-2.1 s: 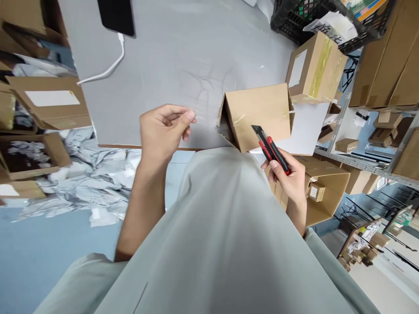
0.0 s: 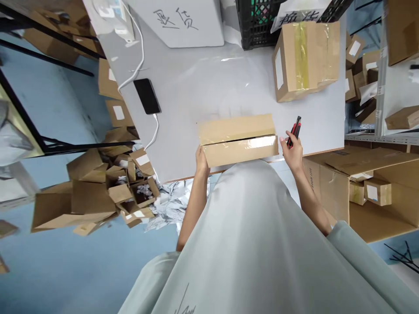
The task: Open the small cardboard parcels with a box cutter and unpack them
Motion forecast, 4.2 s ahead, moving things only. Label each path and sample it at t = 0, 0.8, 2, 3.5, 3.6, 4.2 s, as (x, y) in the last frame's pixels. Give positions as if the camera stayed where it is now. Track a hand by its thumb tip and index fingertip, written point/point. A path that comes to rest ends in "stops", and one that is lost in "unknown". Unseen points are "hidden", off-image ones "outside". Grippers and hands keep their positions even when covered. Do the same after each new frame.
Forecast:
long brown cardboard parcel: (238, 141) (236, 149) (232, 141) (228, 145) (230, 146) (229, 141)
red and black box cutter: (294, 133) (281, 132) (282, 143) stops
left hand: (204, 141)/(207, 144) (207, 175)/(204, 172) (211, 178)/(207, 183) (225, 166)/(202, 143) (216, 165)/(201, 145) (190, 163)/(179, 155)
right hand: (281, 137)/(285, 131) (272, 139)/(274, 124) unknown

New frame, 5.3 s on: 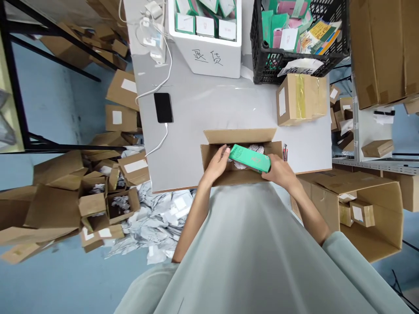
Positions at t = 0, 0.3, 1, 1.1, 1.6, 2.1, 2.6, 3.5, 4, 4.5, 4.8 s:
long brown cardboard parcel: (241, 159) (241, 159) (241, 159) (241, 159) (241, 159) (241, 159) (242, 158) (132, 167) (123, 171) stops
green and pink product box: (249, 159) (246, 155) (251, 139) (252, 129) (235, 104) (237, 117) stops
left hand: (229, 148)/(230, 144) (232, 150)/(229, 139) (237, 136)/(229, 127) (237, 127)/(228, 118) (224, 91)/(221, 103) (203, 113)/(198, 108) (212, 168)/(211, 162) unknown
right hand: (264, 172)/(265, 159) (271, 164)/(272, 144) (291, 137)/(288, 130) (293, 127)/(288, 122) (252, 95)/(254, 102) (268, 111)/(268, 114) (278, 163)/(271, 163) (172, 168)/(176, 149) (214, 140)/(219, 132) (250, 141)/(253, 137) (253, 154)/(253, 152)

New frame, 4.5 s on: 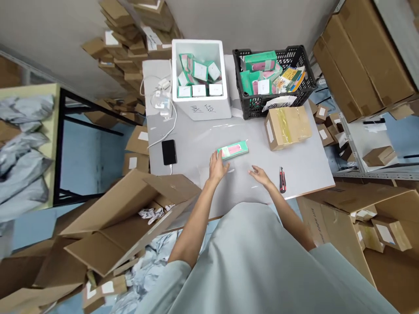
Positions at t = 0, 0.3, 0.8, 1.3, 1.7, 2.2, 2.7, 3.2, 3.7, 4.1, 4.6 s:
green and pink product box: (232, 150) (235, 150) (241, 173) (227, 191) (229, 191) (238, 196) (246, 194) (246, 194) (255, 196) (244, 194) (235, 191)
left hand: (227, 164)/(222, 151) (230, 163)/(227, 150) (243, 185)/(241, 181) (220, 212)/(230, 200) (216, 209)/(221, 193) (225, 211)/(225, 194) (239, 211)/(235, 195) (245, 213)/(240, 194) (251, 215)/(249, 195) (246, 217)/(245, 198) (241, 216)/(237, 196)
right hand: (246, 170)/(249, 165) (251, 182)/(252, 179) (246, 179)/(247, 173) (232, 188)/(229, 173) (229, 193)/(238, 176) (239, 196)/(241, 182) (251, 195)/(249, 180) (259, 188)/(253, 178) (264, 188)/(260, 168) (253, 196)/(252, 172) (247, 220)/(240, 192)

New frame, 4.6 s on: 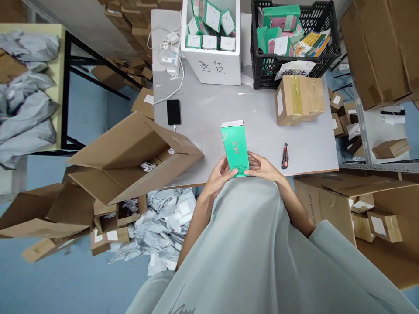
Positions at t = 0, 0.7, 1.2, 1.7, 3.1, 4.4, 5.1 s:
green and pink product box: (235, 149) (245, 151) (253, 152) (247, 155) (243, 151) (247, 157) (245, 157)
left hand: (238, 170)/(237, 154) (248, 185)/(241, 161) (248, 186)/(243, 158) (237, 175)/(245, 167) (238, 172)/(236, 158) stops
right hand: (244, 175)/(240, 152) (254, 188)/(251, 154) (255, 187)/(252, 158) (256, 165)/(247, 155) (252, 154)/(250, 142) (250, 155)/(250, 141) (248, 156)/(249, 142)

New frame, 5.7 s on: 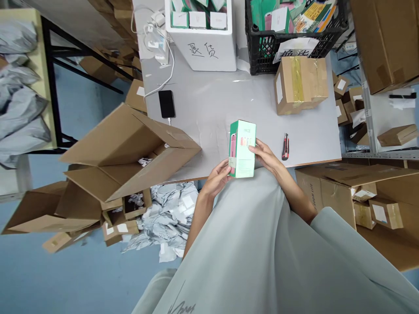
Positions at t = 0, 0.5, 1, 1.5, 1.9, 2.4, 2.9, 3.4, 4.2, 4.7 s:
green and pink product box: (242, 149) (239, 149) (241, 151) (238, 152) (243, 151) (239, 167) (238, 156) (241, 158) (237, 138) (231, 126)
left hand: (231, 167)/(236, 157) (229, 168)/(236, 160) (238, 168)/(234, 152) (227, 167)/(235, 163) (237, 166)/(237, 156) (238, 171)/(229, 152) (239, 176)/(235, 157) (229, 163)/(240, 159) (229, 149)/(231, 143) (228, 134)/(224, 126)
right hand: (247, 149)/(243, 138) (251, 144)/(244, 136) (246, 147)/(249, 132) (249, 145)/(245, 134) (248, 148)/(251, 133) (247, 175)/(243, 154) (243, 166)/(248, 142) (246, 143)/(247, 135) (247, 144)/(248, 136) (242, 141)/(243, 131)

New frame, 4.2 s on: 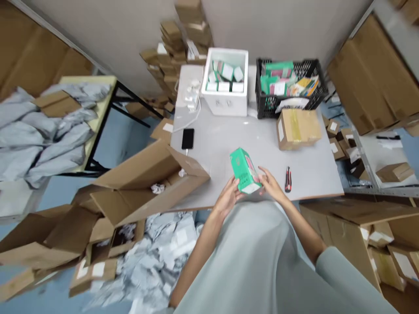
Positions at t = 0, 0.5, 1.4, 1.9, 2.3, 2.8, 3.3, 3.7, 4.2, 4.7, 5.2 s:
long brown cardboard parcel: (152, 181) (152, 181) (152, 181) (152, 181) (152, 181) (153, 185) (151, 181) outside (10, 228) hidden hidden
green and pink product box: (245, 171) (241, 160) (245, 131) (228, 62) (228, 62) (228, 62) hidden hidden hidden hidden hidden
left hand: (240, 181)/(241, 175) (241, 168)/(236, 161) (240, 139)/(239, 133) (233, 87)/(232, 86) (231, 167)/(233, 167) (110, 227)/(123, 222) (80, 243)/(100, 230) outside (86, 255)/(98, 254) (153, 195)/(154, 194) (237, 169)/(233, 171)
right hand: (256, 177)/(255, 169) (252, 174)/(252, 165) (251, 140)/(250, 134) (242, 64)/(243, 67) (235, 137)/(234, 138) (203, 172)/(205, 173) (160, 188)/(168, 183) outside/(10, 217) (95, 240)/(122, 230) (193, 203)/(201, 197) (285, 169)/(283, 167)

